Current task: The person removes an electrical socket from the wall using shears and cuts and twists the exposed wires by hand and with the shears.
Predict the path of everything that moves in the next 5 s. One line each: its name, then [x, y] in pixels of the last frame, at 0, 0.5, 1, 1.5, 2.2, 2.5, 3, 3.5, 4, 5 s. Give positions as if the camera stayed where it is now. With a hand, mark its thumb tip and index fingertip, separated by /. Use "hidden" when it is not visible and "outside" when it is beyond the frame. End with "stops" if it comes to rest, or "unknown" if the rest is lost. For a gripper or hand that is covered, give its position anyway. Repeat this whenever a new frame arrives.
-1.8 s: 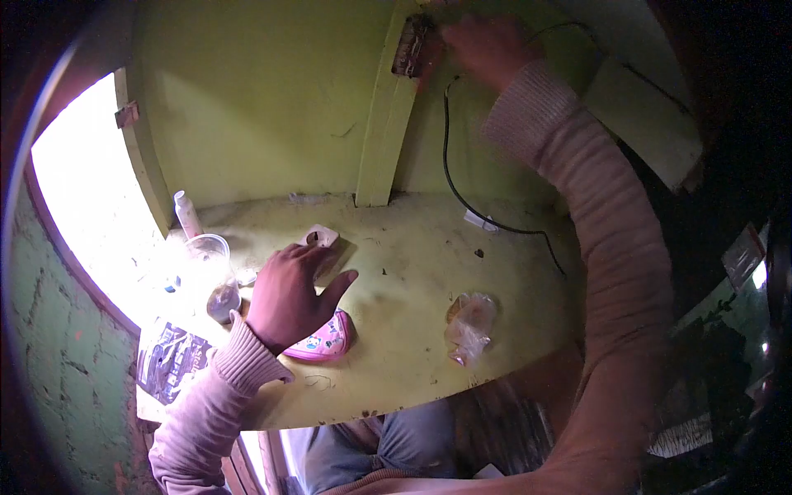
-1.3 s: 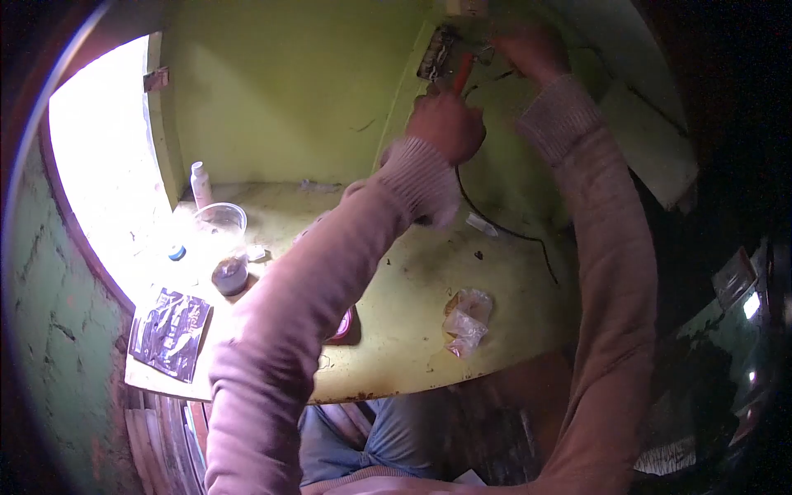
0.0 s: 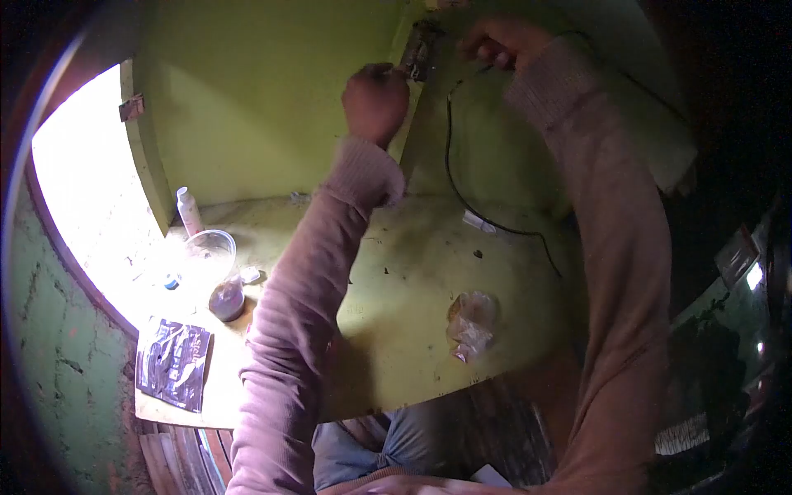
red-handled shears: [470, 43] [475, 55] [476, 56] [464, 51] [464, 50] [446, 15] [416, 34] [477, 54] [441, 42] [442, 41]
left hand: [411, 74]/[400, 76] [408, 87]/[385, 60] [407, 87]/[388, 65] [408, 88]/[386, 64] [409, 86]/[384, 66] [416, 88]/[386, 69] [415, 87]/[382, 81] [406, 92]/[380, 80] [407, 92]/[384, 83] [406, 93]/[384, 86]
right hand: [471, 36]/[467, 47] [476, 43]/[468, 48] [459, 40]/[459, 43] [444, 36]/[453, 50] [449, 29]/[446, 43] [440, 27]/[442, 33] [445, 36]/[450, 37] [464, 44]/[468, 58] [432, 26]/[437, 41] [435, 23]/[439, 36]

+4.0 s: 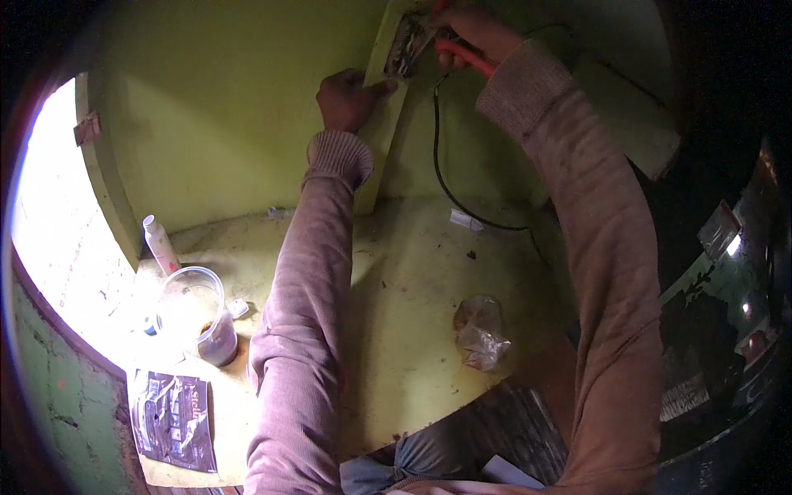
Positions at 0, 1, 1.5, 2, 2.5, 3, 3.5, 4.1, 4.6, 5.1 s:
red-handled shears: [437, 35] [440, 33] [439, 33] [418, 23] [409, 26] [425, 29] [444, 107] [436, 109] [437, 96] [414, 94]
right hand: [428, 16]/[432, 33] [433, 14]/[435, 28] [419, 11]/[431, 17] [445, 22]/[449, 17] [447, 31]/[452, 24] [454, 40]/[456, 25] [431, 90]/[429, 97] [427, 88]/[425, 102] [424, 86]/[431, 99] [441, 99]/[435, 81]

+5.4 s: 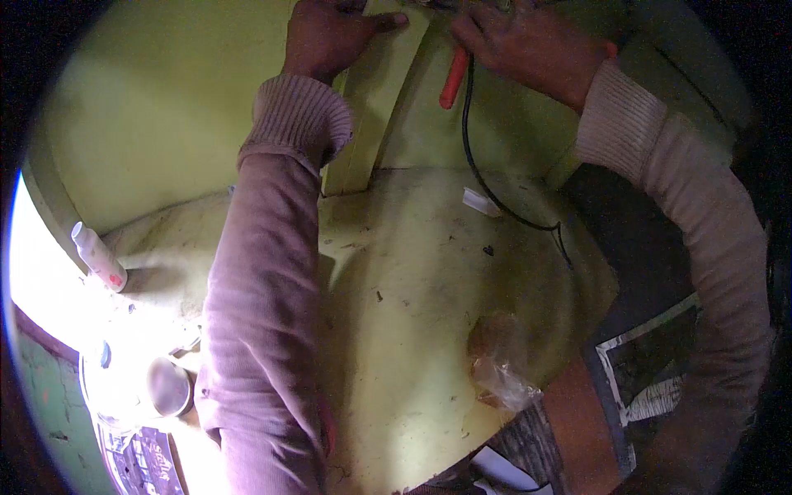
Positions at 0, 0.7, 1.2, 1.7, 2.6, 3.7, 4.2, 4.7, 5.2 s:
red-handled shears: [468, 31] [470, 28] [482, 33] [478, 30] [495, 35] [455, 22] [487, 30] [486, 26] [483, 24]
left hand: [405, 12]/[387, 4] [401, 18]/[374, 11] [402, 26]/[371, 19] [408, 20]/[377, 16] [406, 24]/[373, 17] [405, 9]/outside [401, 29]/[365, 22] [403, 25]/[370, 19] [404, 23]/[369, 17]
right hand: [495, 40]/[479, 14] [505, 39]/[512, 30] [525, 32]/[521, 42] [511, 35]/[510, 39] [483, 47]/[487, 59] [493, 59]/[493, 43] [529, 30]/[524, 37] [505, 13]/[513, 25] [466, 69]/[466, 51]

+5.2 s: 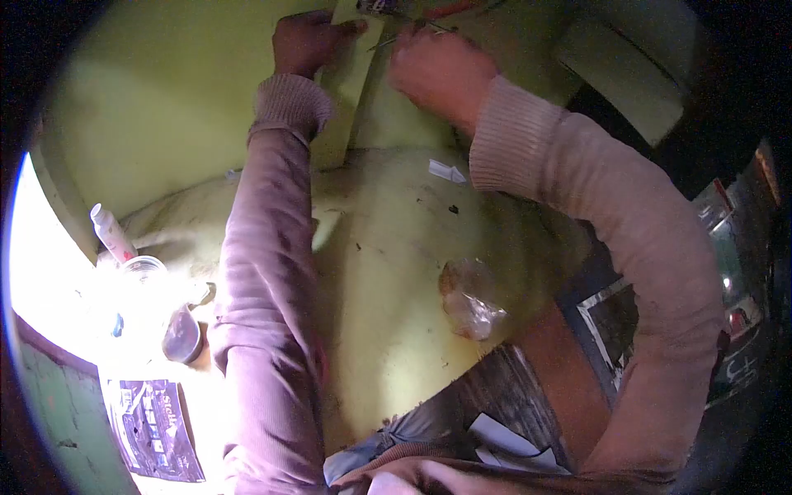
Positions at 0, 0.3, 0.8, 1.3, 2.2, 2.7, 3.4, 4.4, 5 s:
red-handled shears: [418, 25] [413, 34] [427, 42] [422, 28] [426, 27] [419, 20] [421, 27] [426, 35] [425, 33]
right hand: [407, 60]/[408, 46] [420, 67]/[426, 60] [433, 31]/[424, 35] [410, 46]/[417, 54] [442, 39]/[441, 35] [420, 24]/[421, 42] [444, 30]/[447, 26] [410, 27]/[412, 28] [396, 25]/[391, 44]

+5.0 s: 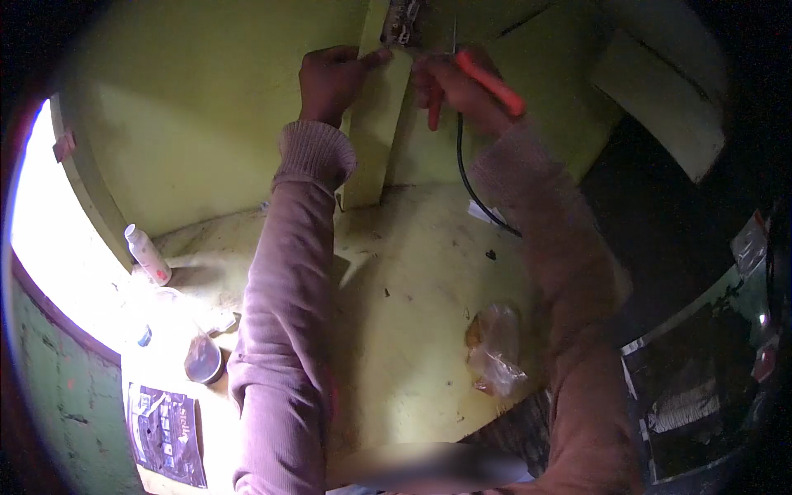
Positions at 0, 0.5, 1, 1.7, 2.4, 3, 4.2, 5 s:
red-handled shears: [453, 67] [455, 78] [496, 62] [462, 70] [460, 65] [452, 66] [456, 68] [457, 71]
right hand: [422, 58]/[419, 79] [449, 67]/[452, 61] [461, 67]/[454, 81] [438, 59]/[417, 66] [435, 52]/[418, 63] [447, 65]/[460, 71] [435, 54]/[414, 58] [437, 53]/[415, 57]

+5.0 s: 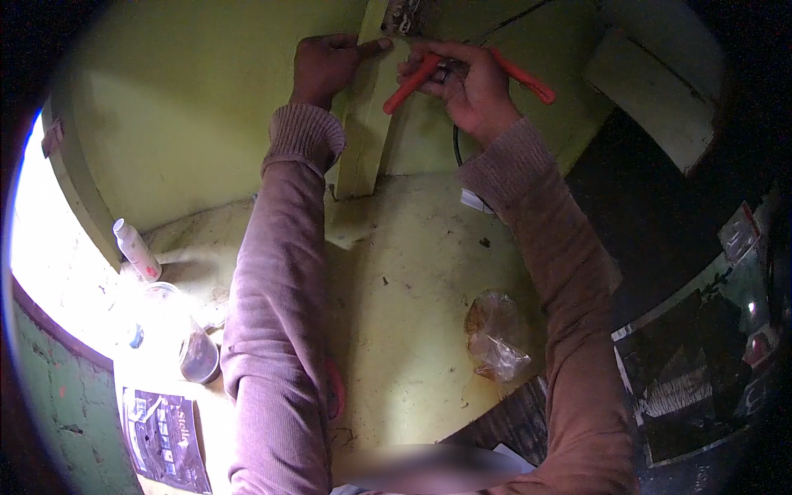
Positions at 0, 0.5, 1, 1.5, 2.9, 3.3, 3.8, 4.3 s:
red-handled shears: [458, 61] [459, 59] [460, 79] [470, 57] [445, 79] [470, 67] [457, 66] [463, 65]
left hand: [388, 49]/[365, 52] [388, 50]/[364, 53] [388, 52]/[362, 54] [409, 49]/[372, 48] [404, 51]/[365, 45] [415, 51]/[365, 50] [412, 48]/[363, 45] [411, 46]/[361, 47]
right hand: [439, 43]/[415, 45] [437, 40]/[418, 46] [448, 53]/[457, 52] [438, 53]/[423, 60] [441, 51]/[450, 48] [442, 76]/[442, 84] [429, 53]/[406, 49] [441, 46]/[415, 44]

